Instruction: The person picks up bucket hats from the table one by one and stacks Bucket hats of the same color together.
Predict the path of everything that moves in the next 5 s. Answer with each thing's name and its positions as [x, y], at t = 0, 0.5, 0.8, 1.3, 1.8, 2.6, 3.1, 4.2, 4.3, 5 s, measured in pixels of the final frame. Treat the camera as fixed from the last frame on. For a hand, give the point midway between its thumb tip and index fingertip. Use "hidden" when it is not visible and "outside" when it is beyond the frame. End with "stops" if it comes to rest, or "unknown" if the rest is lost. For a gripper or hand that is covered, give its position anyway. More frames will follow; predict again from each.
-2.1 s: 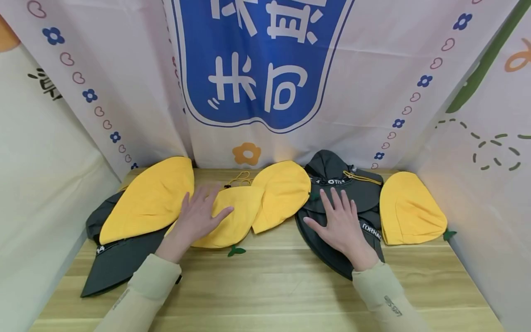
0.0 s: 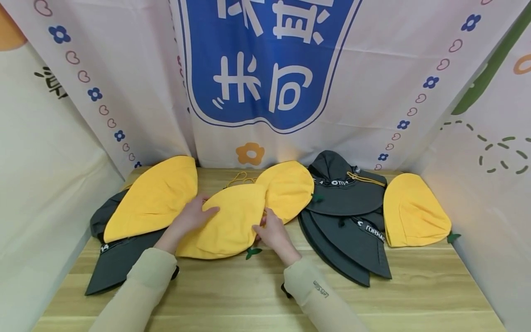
yellow bucket hat with green sprout: [226, 223] [230, 217] [232, 211] [236, 196] [238, 199] [226, 212] [218, 225] stops
left hand: [208, 203] [210, 196] [211, 190] [206, 179] [208, 184] [195, 201] [186, 217] [187, 222] [187, 222] [203, 199]
right hand: [252, 215] [256, 204] [256, 201] [260, 192] [247, 198] [251, 200] [236, 214] [232, 220] stops

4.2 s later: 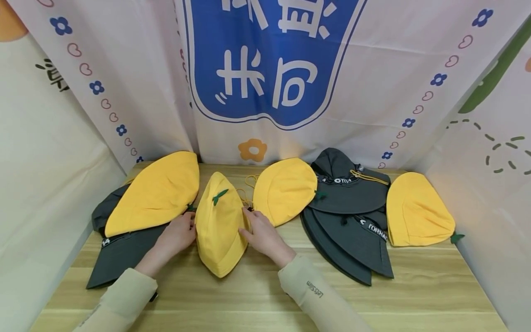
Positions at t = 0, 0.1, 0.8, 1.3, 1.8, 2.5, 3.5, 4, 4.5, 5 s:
yellow bucket hat with green sprout: [220, 224] [220, 224] [220, 225] [223, 227] [224, 227] [223, 227] [226, 225] [230, 226] [230, 235] [230, 235]
yellow bucket hat with green sprout: [285, 191] [285, 191] [285, 191] [285, 191] [285, 191] [281, 195] [283, 193] [292, 195] [293, 199] [288, 201]
left hand: [189, 218] [189, 218] [205, 195] [213, 201] [215, 199] [215, 198] [215, 193] [221, 193] [224, 195] [238, 188]
right hand: [234, 217] [234, 218] [234, 218] [241, 211] [285, 189] [308, 186] [301, 171] [307, 163] [308, 158] [305, 154]

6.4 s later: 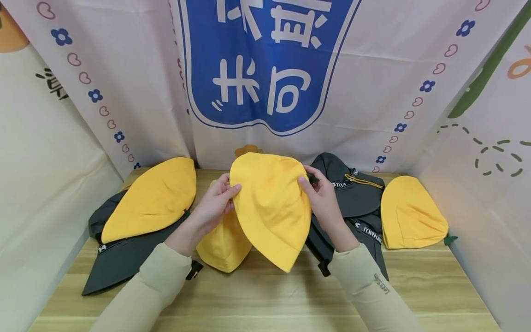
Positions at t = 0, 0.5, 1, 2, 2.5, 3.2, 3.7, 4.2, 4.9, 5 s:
yellow bucket hat with green sprout: [271, 207] [272, 203] [280, 203] [245, 197] [228, 205] [220, 214] [220, 220] [222, 221] [224, 224] [225, 225]
left hand: [234, 179] [236, 172] [241, 167] [204, 163] [188, 173] [180, 186] [180, 192] [183, 197] [192, 199] [195, 201]
right hand: [293, 171] [302, 186] unknown

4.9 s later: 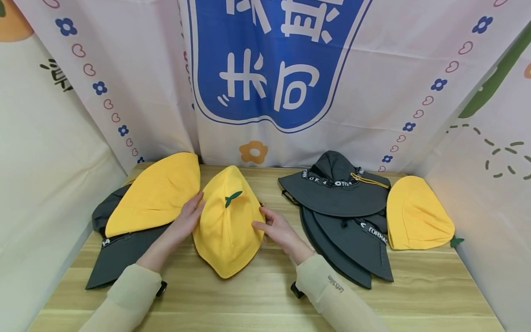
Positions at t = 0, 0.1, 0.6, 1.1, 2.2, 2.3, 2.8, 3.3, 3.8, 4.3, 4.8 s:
yellow bucket hat with green sprout: [228, 221] [230, 222] [236, 222] [245, 219] [250, 223] stops
yellow bucket hat with green sprout: [156, 194] [156, 194] [156, 194] [156, 194] [156, 194] [156, 194] [157, 192] [159, 192] [158, 190] [159, 185] [173, 178]
left hand: [197, 196] [199, 198] [209, 199] [218, 196] [201, 199] [195, 198] [180, 202] [177, 205] [171, 201] [154, 181] [144, 166]
right hand: [249, 214] [249, 215] [252, 216] [258, 211] stops

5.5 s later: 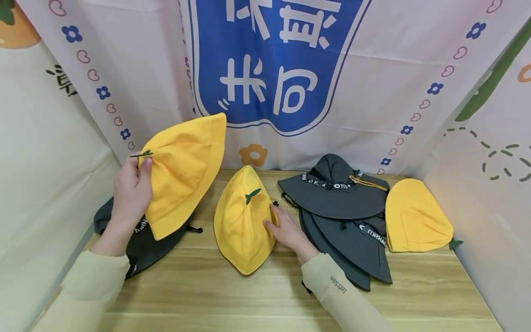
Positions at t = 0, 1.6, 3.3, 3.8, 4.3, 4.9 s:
yellow bucket hat with green sprout: [181, 172] [212, 175] [204, 195] [209, 192] [228, 191] [236, 198]
left hand: [142, 159] [167, 153] unknown
right hand: [260, 211] [243, 173] [240, 164] [246, 165] [257, 168] [266, 174]

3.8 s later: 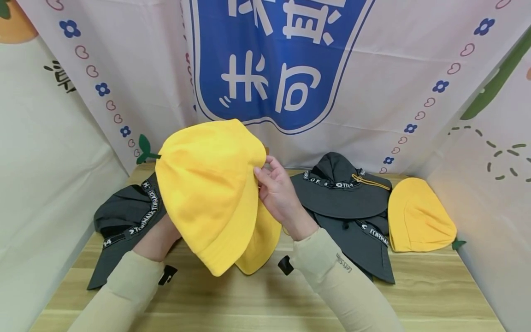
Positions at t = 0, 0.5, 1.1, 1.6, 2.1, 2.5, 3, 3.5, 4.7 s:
yellow bucket hat with green sprout: [211, 192] [230, 190] [238, 197] [240, 204] [243, 210] [244, 211] [246, 212] [248, 214] [250, 214]
right hand: [248, 164] [259, 167] [268, 173] [269, 181] [270, 189] [269, 191] [263, 194] [263, 197] [272, 202]

